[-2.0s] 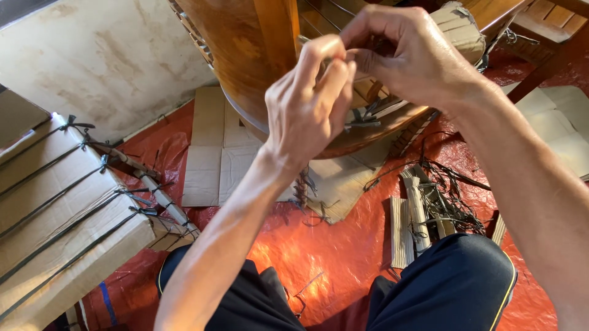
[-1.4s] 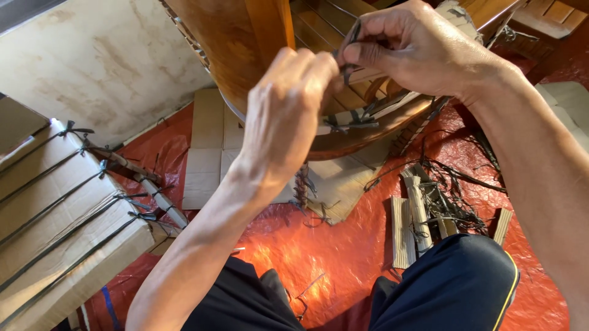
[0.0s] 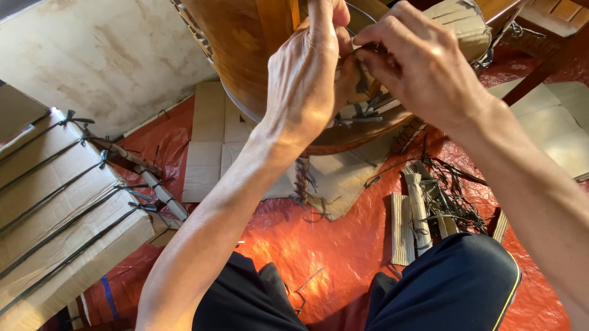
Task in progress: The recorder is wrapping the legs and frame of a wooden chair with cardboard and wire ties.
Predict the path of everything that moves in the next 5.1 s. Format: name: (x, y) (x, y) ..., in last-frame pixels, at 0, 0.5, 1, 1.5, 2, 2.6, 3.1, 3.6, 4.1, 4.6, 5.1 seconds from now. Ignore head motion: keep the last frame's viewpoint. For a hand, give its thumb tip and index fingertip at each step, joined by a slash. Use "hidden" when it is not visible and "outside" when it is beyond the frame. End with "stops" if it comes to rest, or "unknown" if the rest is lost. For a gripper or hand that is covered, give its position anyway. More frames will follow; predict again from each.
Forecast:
black plastic tie strip: (356, 50) (362, 66) (362, 55) (353, 48) stops
black plastic tie strip: hidden hidden hidden hidden hidden hidden hidden hidden (483, 157) (451, 165) (402, 178)
narrow corrugated cardboard strip: (500, 228) (500, 228) (500, 228) (500, 228) (500, 228) (500, 228) (500, 228) (461, 194) (472, 203) stops
left hand: (338, 43)/(334, 7) (350, 43)/(364, 38) (352, 46)/(354, 38) (334, 55)/(358, 31) (335, 189)/(343, 180) (343, 192)/(351, 182) (342, 187)/(350, 177) (327, 189)/(334, 180) (335, 189)/(341, 182) (399, 151)/(411, 152) (345, 94)/(351, 86)
right hand: (364, 57)/(366, 41) (368, 54)/(378, 51) (375, 57)/(377, 61) (380, 101)/(398, 86) (423, 186)/(423, 187) (413, 197)/(417, 203) (444, 161)/(441, 159) (441, 204)/(442, 201) (473, 161)/(463, 166) (387, 175)/(383, 172) (412, 146)/(394, 152)

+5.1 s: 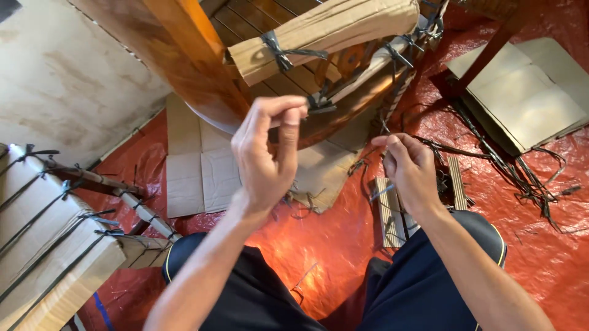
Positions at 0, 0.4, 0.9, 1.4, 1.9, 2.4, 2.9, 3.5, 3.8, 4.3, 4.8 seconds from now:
black plastic tie strip: (380, 175) (334, 105) (316, 82) (313, 74) (318, 51) (331, 32) (326, 35) (327, 41) (324, 38) (327, 40) (320, 33)
left hand: (295, 106)/(300, 97) (312, 57)/(306, 17) (325, 61)/(298, 28) (308, 6)/(300, 8) outside (329, 8)/(317, 7) (305, 4)/outside outside outside outside (329, 4)/outside
right hand: (385, 141)/(369, 150) (341, 117)/(332, 119) (324, 73)/(317, 76) (320, 66)/(316, 68) (337, 89)/(324, 97) outside outside (318, 89)/(322, 74) (325, 95)/(322, 99) (338, 105)/(343, 129) (345, 12)/(367, 33)

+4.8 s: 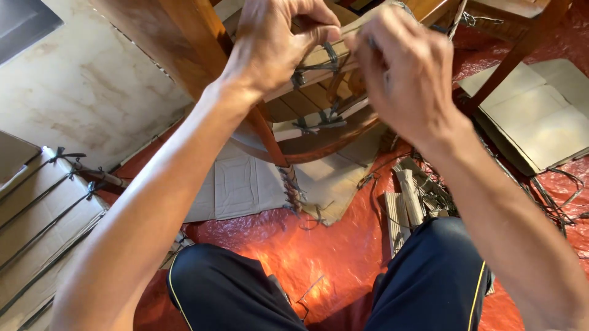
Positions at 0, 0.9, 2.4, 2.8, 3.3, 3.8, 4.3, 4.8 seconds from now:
black plastic tie strip: (331, 53) (334, 56) (364, 91) (355, 79) (343, 65) (347, 65) (349, 65) (340, 59)
left hand: (341, 28)/(337, 23) (342, 38)/(343, 31) (345, 58)/(352, 52) (350, 78)/(354, 69) (362, 51)/(356, 27) (340, 60)/(347, 50) (351, 53)/(354, 33) (332, 46)/(347, 39)
right hand: (355, 36)/(374, 55) (335, 8)/(342, 8) (355, 83)/(352, 78) (365, 60)/(359, 58) (349, 59)/(340, 58) (361, 46)/(349, 60) (358, 44)/(352, 59) (354, 58)/(349, 56)

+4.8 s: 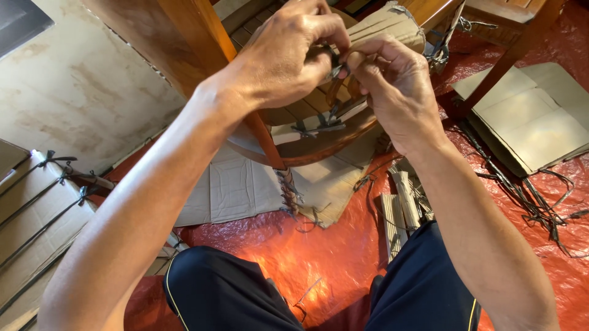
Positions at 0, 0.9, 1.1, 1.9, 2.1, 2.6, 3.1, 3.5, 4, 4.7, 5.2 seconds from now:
black plastic tie strip: (335, 61) hidden hidden (341, 63) (339, 62) (335, 59) (334, 54) (327, 38) (329, 43) (330, 49) (336, 65)
left hand: (327, 48)/(342, 41) (351, 45)/(334, 53) (354, 36)/(342, 55) (357, 42)/(335, 51) (354, 41)/(341, 47) (340, 26)/(331, 29) (327, 74)/(322, 55) (322, 82)/(327, 72) (330, 83)/(332, 74) (308, 51)/(325, 28) (329, 39)/(331, 35)
right hand: (349, 60)/(344, 58) (355, 66)/(362, 67) (354, 62)/(361, 64) (355, 53)/(362, 56) (354, 54)/(361, 53) (351, 77)/(354, 82) (347, 40)/(348, 37) (328, 42)/(334, 28) (327, 36)/(339, 33) (378, 57)/(377, 56) (349, 73)/(349, 66)

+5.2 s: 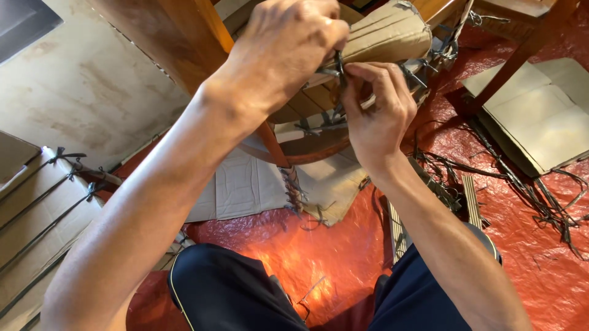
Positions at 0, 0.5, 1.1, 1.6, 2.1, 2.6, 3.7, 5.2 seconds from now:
black plastic tie strip: (339, 64) (334, 56) (343, 52) (341, 53) (326, 41) (372, 40) (350, 61) (341, 50)
left hand: (332, 38)/(334, 34) (318, 18)/(316, 13) (327, 23)/(322, 38) (325, 22)/(311, 50) (322, 12)/(320, 37) outside (325, 45)/(349, 37) unknown
right hand: (352, 73)/(353, 66) (345, 105)/(351, 93) (349, 89)/(349, 87) (337, 92)/(332, 81) (333, 50)/(348, 34) (356, 72)/(357, 72) (342, 76)/(333, 67) (354, 97)/(356, 97)

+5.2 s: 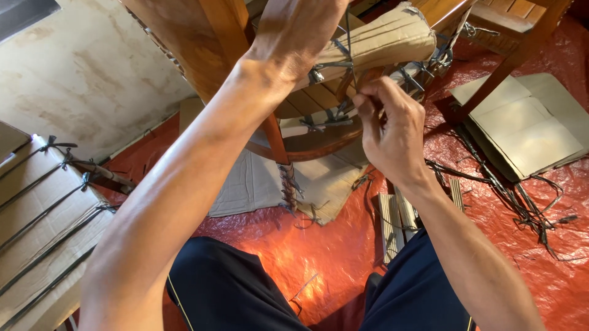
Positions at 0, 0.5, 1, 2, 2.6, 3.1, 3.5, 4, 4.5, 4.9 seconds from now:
black plastic tie strip: (349, 51) (347, 62) (366, 44) (353, 46) (349, 53) (348, 49) (345, 54) stops
right hand: (359, 97)/(362, 96) (392, 41)/(392, 49) (360, 46)/(351, 49) (358, 33)/(368, 34) (363, 55)/(356, 45) (356, 50)/(356, 63) (358, 43)/(352, 43) (362, 67)/(362, 71) (375, 44)/(368, 45) (354, 71)/(360, 80)

